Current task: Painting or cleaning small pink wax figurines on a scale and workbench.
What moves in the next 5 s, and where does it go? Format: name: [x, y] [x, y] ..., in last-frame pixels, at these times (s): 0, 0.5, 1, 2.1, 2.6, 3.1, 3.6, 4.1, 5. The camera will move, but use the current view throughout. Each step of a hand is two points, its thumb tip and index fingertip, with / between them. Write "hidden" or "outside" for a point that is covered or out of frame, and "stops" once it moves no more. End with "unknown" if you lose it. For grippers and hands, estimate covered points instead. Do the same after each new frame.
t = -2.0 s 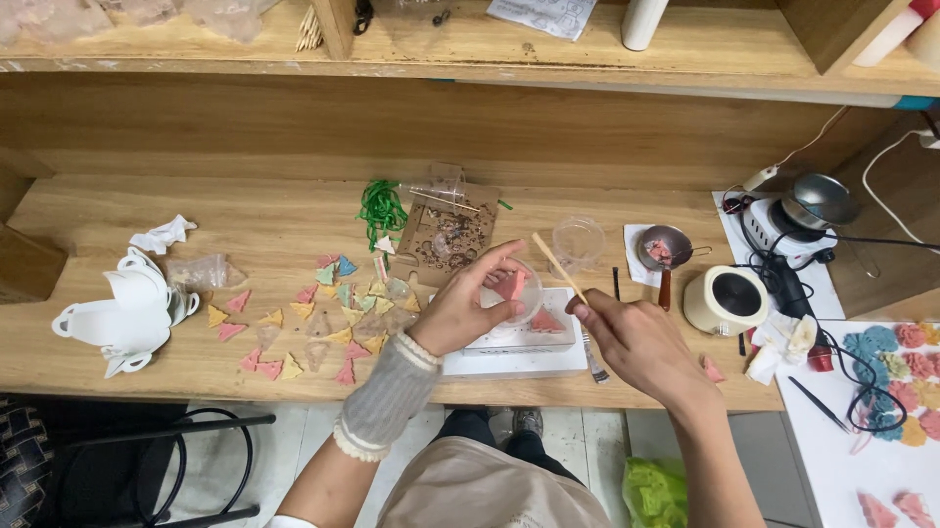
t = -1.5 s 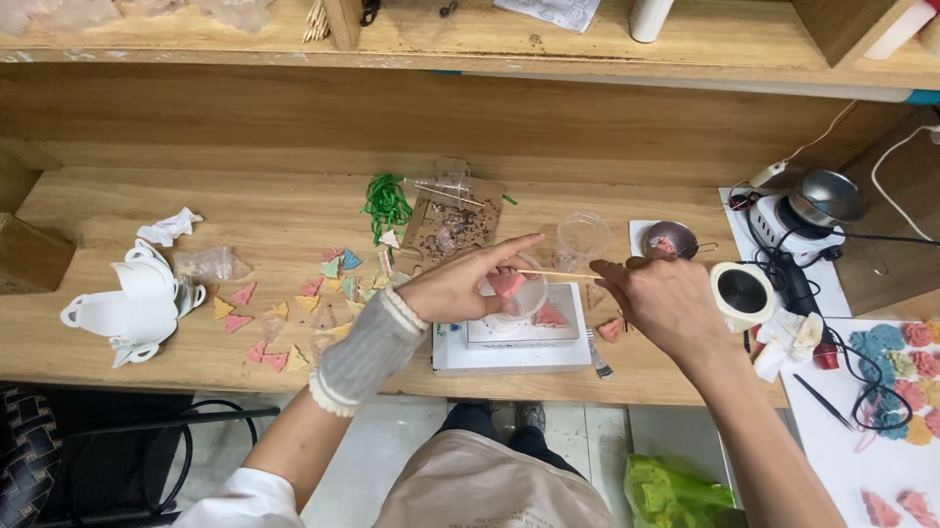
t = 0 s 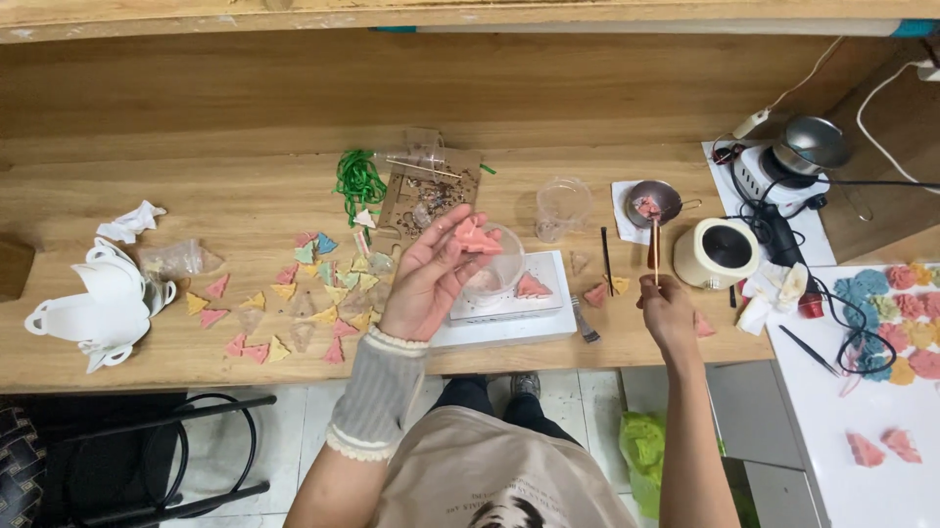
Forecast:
pink triangular wax figurine: [474, 238] [448, 238] [452, 231] [487, 229] [476, 222] [471, 228] [472, 236] [483, 250] [491, 257]
thin wooden stick: [655, 254] [617, 271] hidden [607, 290] [607, 290] [607, 290] hidden hidden hidden
thin black paintbrush: [607, 261] [607, 261] [597, 218] [421, 347] [431, 338] [409, 315] [474, 282] [443, 307] [454, 296]
left hand: [453, 242]/[468, 208] [426, 243]/[433, 206] [432, 234]/[439, 205] [461, 233]/[461, 203] [462, 228]/[461, 196] [469, 236]/[462, 198] [479, 254]/[482, 204] [493, 273]/[501, 211] [503, 272]/[513, 205]
right hand: [646, 280]/[643, 283] [617, 288]/[621, 287] [600, 262]/[603, 265] [543, 269]/[523, 287] [513, 302]/[511, 305] [513, 290]/[510, 294] [551, 252]/[544, 251] [567, 257]/[555, 255] [507, 272]/[501, 258]

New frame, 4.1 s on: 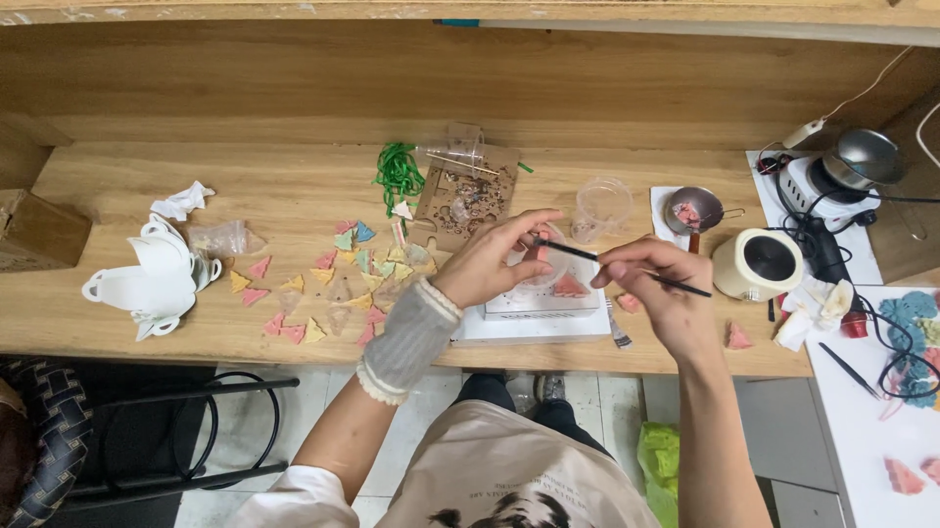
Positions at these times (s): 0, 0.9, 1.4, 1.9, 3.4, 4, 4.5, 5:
thin black paintbrush: [621, 267] [584, 262] [583, 266] [620, 249] [627, 253] [621, 257] [616, 261] [610, 282]
left hand: [547, 273]/[561, 212] [556, 273]/[573, 206] [563, 274]/[567, 205] [552, 276]/[553, 210] [531, 279]/[549, 223] [536, 284]/[568, 220] [525, 276]/[551, 213] [537, 268]/[555, 206]
right hand: [626, 262]/[613, 259] [567, 271]/[562, 257] [569, 276]/[561, 267] [617, 250]/[604, 242] [635, 249]/[615, 246] [611, 251]/[602, 249] [599, 269]/[588, 259] [602, 294]/[590, 277]

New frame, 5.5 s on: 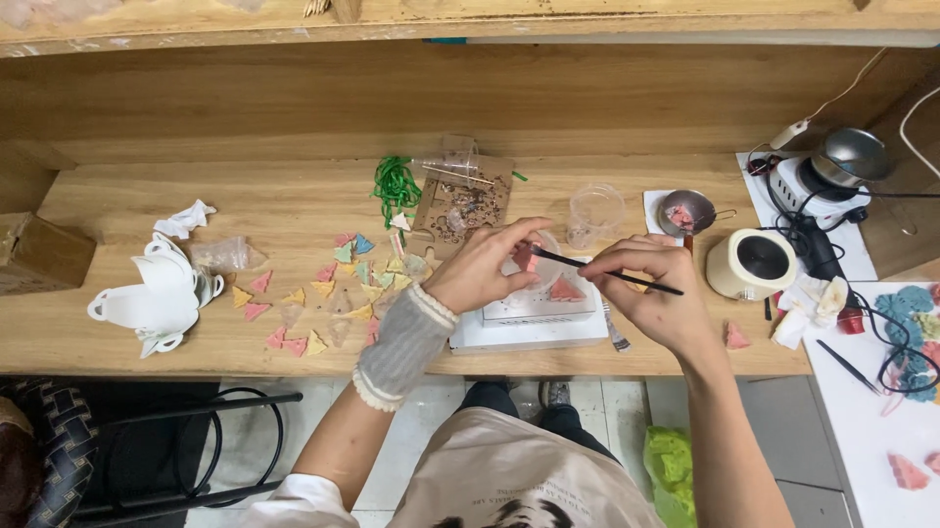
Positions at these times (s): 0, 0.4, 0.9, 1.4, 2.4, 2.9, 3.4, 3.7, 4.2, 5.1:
pink triangular wax figurine: [524, 255] [530, 245] [513, 229] [515, 239] [507, 236] [512, 236] [510, 242] [522, 241] stops
thin black paintbrush: [607, 271] [619, 258] [593, 267] [602, 277] [577, 280] [593, 270] [610, 278] [572, 283] [583, 266] [596, 261]
left hand: [535, 283]/[552, 220] [539, 269]/[544, 217] [508, 236]/[523, 208] [510, 240]/[523, 214] [516, 233]/[517, 213] [502, 237]/[518, 210] [506, 237]/[513, 214] [522, 233]/[521, 213] [507, 220]/[511, 199] [504, 221]/[522, 195]
right hand: [596, 281]/[587, 271] [605, 271]/[593, 260] [595, 264]/[589, 262] [594, 277]/[588, 273] [571, 278]/[568, 276] [589, 268]/[585, 268] [602, 270]/[597, 270] [556, 284]/[557, 280] [586, 263]/[579, 257] [590, 256]/[584, 254]

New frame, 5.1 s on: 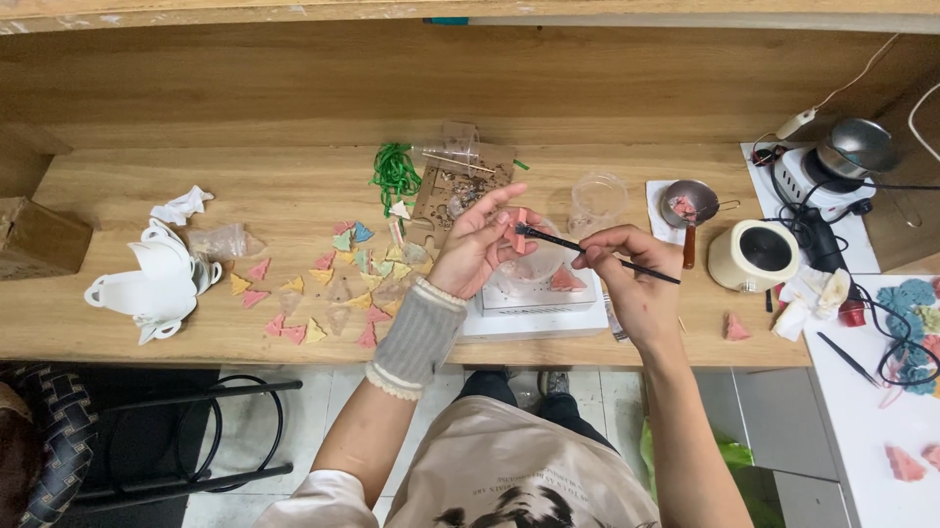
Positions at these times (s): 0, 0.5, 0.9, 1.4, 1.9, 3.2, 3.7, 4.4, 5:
thin black paintbrush: [598, 255] [611, 256] [604, 248] [612, 248] [607, 259] [614, 259] [612, 268] [611, 251] [612, 250]
left hand: [504, 213]/[522, 187] [506, 214]/[526, 194] [505, 216]/[527, 197] [502, 216]/[524, 205] [522, 250]/[528, 215] [512, 256]/[521, 248] [506, 254]/[524, 247] [504, 254]/[513, 250] [511, 252]/[514, 243]
right hand: [592, 250]/[586, 248] [602, 248]/[596, 250] [602, 244]/[597, 242] [607, 243]/[600, 241] [601, 255]/[591, 250] [605, 260]/[595, 256] [601, 271]/[591, 267] [610, 249]/[597, 242] [607, 249]/[595, 243]

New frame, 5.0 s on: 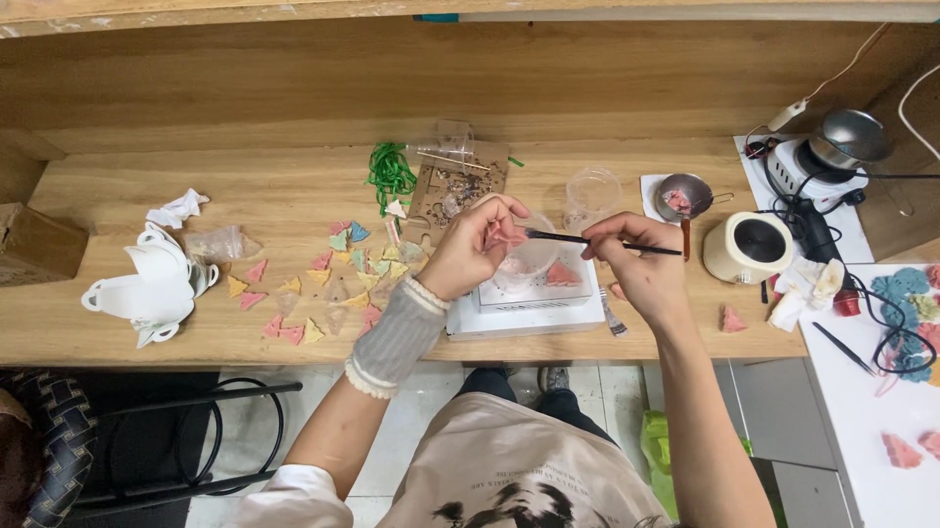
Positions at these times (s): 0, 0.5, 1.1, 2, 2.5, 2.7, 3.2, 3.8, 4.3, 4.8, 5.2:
thin black paintbrush: [602, 243] [583, 250] [595, 254] [589, 246] [563, 215] [558, 213] [572, 199] [614, 247] [591, 241] [597, 249] [625, 230]
left hand: [503, 247]/[506, 238] [504, 257]/[507, 224] [520, 251]/[537, 219] [517, 250]/[529, 213] [512, 206]/[516, 179] [513, 210]/[516, 176] [532, 244]/[527, 217] [520, 259]/[513, 193] [513, 255]/[523, 193] [519, 258]/[528, 192] [510, 260]/[511, 200]
right hand: [597, 242]/[585, 237] [582, 248]/[574, 241] [580, 252]/[575, 244] [580, 245]/[570, 236] [526, 253]/[535, 216] [524, 245]/[530, 217] [539, 241]/[545, 227] [669, 206]/[607, 216] [606, 213]/[581, 227] [591, 221]/[580, 239] [628, 218]/[617, 222]

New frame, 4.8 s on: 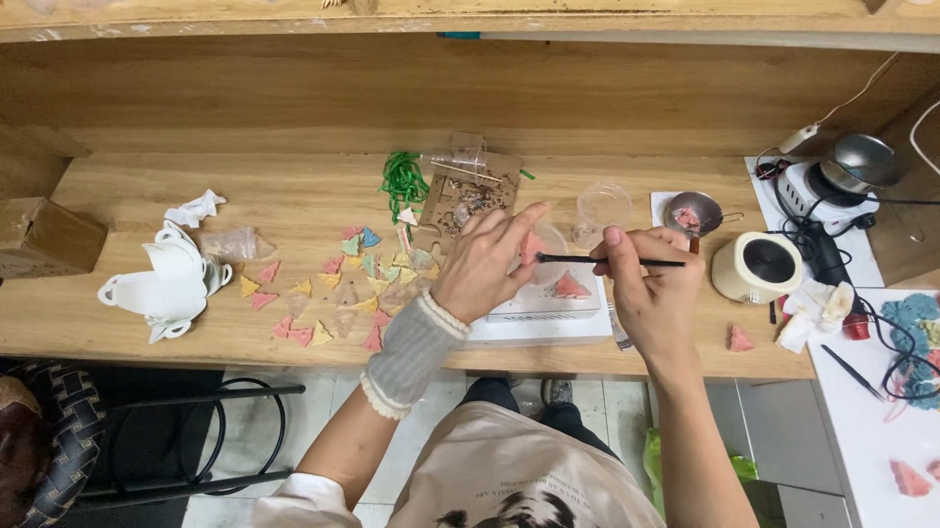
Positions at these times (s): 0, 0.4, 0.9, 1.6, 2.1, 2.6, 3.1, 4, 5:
pink triangular wax figurine: [530, 248] [522, 247] [519, 239] [514, 238] [510, 240] [512, 234] stops
thin black paintbrush: [609, 260] [637, 242] [617, 243] [597, 260] [590, 259] [613, 258] [596, 260] [611, 270] [619, 256]
left hand: [531, 267]/[542, 202] [521, 269]/[524, 210] [516, 247]/[525, 230] [514, 257]/[518, 223] [509, 264]/[514, 225] [513, 255]/[514, 221] [506, 232]/[510, 223] [519, 245]/[510, 224] [523, 249]/[511, 221]
right hand: [604, 232]/[593, 249] [641, 230]/[629, 233] [613, 243]/[609, 240] [594, 261]/[594, 258] [585, 259]/[583, 253] [601, 255]/[600, 254] [591, 261]/[589, 255] [601, 265]/[598, 262] [611, 255]/[607, 246]

